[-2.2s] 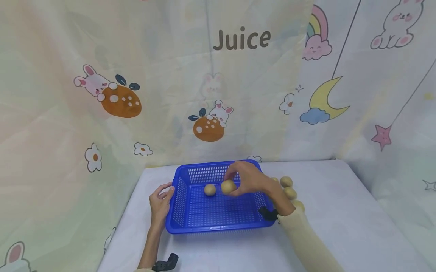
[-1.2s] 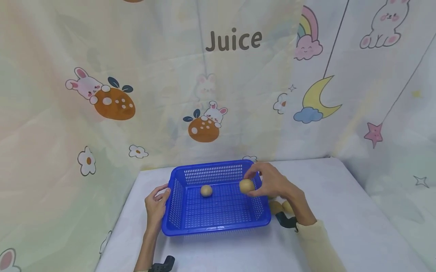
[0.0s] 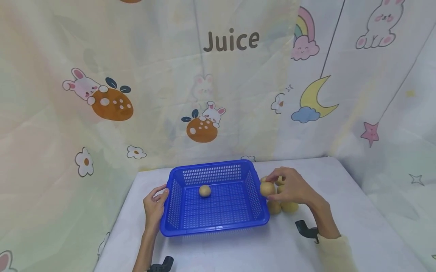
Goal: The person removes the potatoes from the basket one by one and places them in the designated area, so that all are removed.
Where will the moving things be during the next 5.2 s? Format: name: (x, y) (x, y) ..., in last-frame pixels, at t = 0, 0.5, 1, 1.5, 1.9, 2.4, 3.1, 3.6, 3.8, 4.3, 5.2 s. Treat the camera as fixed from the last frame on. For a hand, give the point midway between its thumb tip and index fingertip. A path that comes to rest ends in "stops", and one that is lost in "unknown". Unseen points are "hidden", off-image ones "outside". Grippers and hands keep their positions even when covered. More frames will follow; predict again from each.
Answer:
round yellow-brown potato: (267, 189) (276, 194) (276, 203) (277, 212) (279, 219) (280, 224) (279, 226) (277, 227) stops
right hand: (268, 192) (278, 197) (278, 205) (278, 214) (280, 221) (280, 227) (279, 229) (279, 231) (279, 231) (280, 224) (257, 181)

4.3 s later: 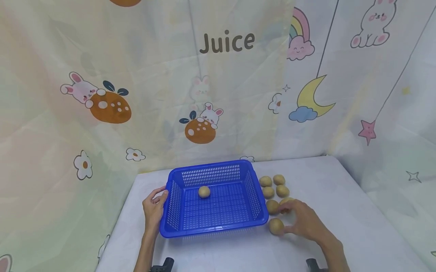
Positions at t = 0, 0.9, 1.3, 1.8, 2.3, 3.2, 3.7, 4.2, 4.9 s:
right hand: (279, 223) (255, 181) (230, 173) (210, 174) (204, 176) (203, 184) (203, 189) (202, 193) (203, 195)

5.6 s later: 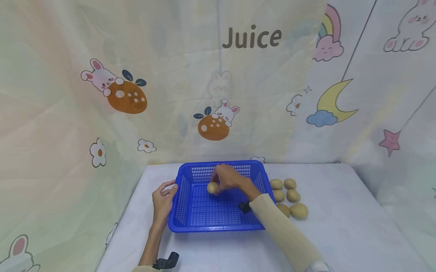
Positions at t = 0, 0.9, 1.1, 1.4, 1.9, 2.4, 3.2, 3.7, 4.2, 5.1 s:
round yellow potato: (213, 188) (220, 182) (223, 181) (230, 181) (242, 182) (255, 183) (295, 196) (305, 217) (307, 233) (308, 234)
right hand: (213, 190) (220, 184) (222, 184) (230, 184) (242, 184) (255, 186) (296, 198) (305, 220) (309, 236) (308, 236)

